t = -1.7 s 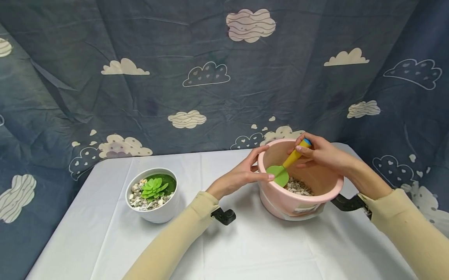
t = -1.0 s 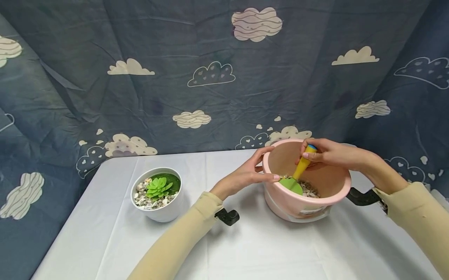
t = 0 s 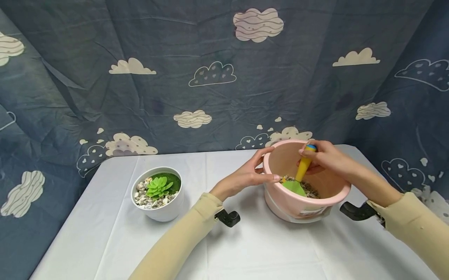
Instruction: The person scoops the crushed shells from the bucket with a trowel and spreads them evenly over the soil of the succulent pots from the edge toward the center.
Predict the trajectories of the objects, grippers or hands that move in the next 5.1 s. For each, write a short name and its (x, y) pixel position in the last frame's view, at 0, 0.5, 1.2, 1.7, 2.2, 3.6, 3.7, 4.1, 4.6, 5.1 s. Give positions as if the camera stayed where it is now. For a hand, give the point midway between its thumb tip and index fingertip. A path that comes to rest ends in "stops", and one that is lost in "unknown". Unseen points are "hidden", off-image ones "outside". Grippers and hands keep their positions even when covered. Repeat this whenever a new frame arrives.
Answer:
green trowel with yellow handle: (300, 173) (300, 170) (312, 166) (322, 165) (329, 165) (307, 160) (304, 159) (296, 156) (278, 156) (261, 157)
left hand: (282, 162) (281, 162) (281, 162) (282, 161) (281, 161) (252, 159) (249, 159) (237, 157) (219, 159) (199, 162)
right hand: (305, 154) (308, 148) (330, 143) (348, 145) (364, 147) (343, 143) (341, 142) (333, 139) (316, 137) (299, 137)

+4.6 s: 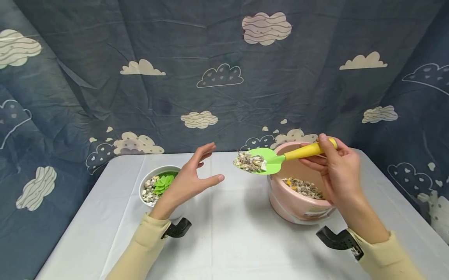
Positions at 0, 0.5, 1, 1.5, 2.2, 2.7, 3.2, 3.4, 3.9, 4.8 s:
green trowel with yellow handle: (284, 157) (267, 158) (247, 159) (226, 167) (205, 174) (196, 173) (193, 172) (193, 171) (190, 169) (188, 169)
left hand: (226, 159) (206, 161) (180, 166) (168, 178) (167, 183) stops
right hand: (322, 139) (306, 139) (284, 140) (259, 146) (237, 154) (227, 155) (221, 155) (221, 154) (215, 151) (211, 150)

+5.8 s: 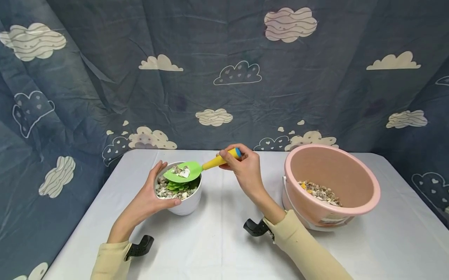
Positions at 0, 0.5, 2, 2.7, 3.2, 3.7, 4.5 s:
green trowel with yellow handle: (202, 166) (209, 157) (212, 155) (214, 158) (226, 157) (246, 155) (289, 152)
right hand: (228, 152) (234, 144) (238, 147) (245, 149) (260, 148) (283, 147) (331, 144)

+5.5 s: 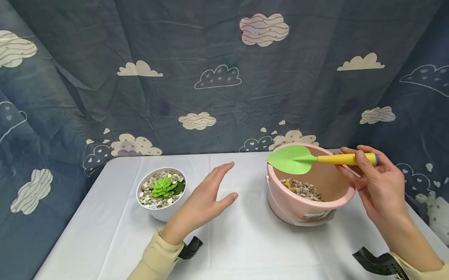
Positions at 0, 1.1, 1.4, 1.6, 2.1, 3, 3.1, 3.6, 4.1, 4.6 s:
green trowel with yellow handle: (319, 159) (317, 158) (310, 156) (310, 158) (308, 160) (307, 162) (309, 162) (317, 171) (317, 173) (318, 180)
left hand: (242, 178) (274, 177) (280, 169) (286, 169) (290, 170) stops
right hand: (361, 149) (336, 141) (326, 141) (322, 140) (321, 139) (317, 146) (318, 147) (326, 154) (321, 155) (319, 160)

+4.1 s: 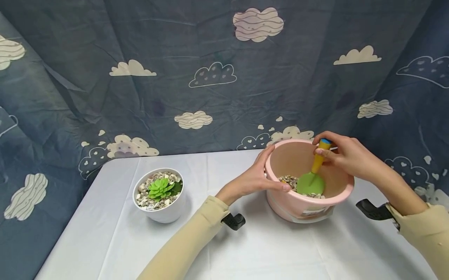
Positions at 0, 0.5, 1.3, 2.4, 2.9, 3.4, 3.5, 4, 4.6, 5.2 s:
green trowel with yellow handle: (315, 170) (316, 176) (315, 177) (300, 174) (303, 168) (311, 167) (316, 166) (327, 166) (330, 164) (324, 162)
right hand: (319, 152) (317, 156) (313, 158) (305, 151) (316, 141) (334, 141) (339, 141) (358, 145) (365, 145) (361, 142)

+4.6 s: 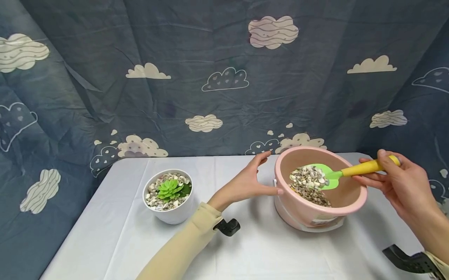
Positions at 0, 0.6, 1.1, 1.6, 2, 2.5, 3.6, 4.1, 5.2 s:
green trowel with yellow handle: (342, 173) (337, 170) (322, 165) (306, 162) (292, 161) (279, 160) (243, 164) (225, 168) (207, 166)
left hand: (283, 169) (273, 169) (260, 165) (246, 165) (233, 167) (215, 169) (176, 182) (170, 187) (169, 188)
right hand: (380, 154) (376, 151) (361, 148) (342, 142) (327, 140) (314, 138) (276, 140) (256, 144) (236, 143)

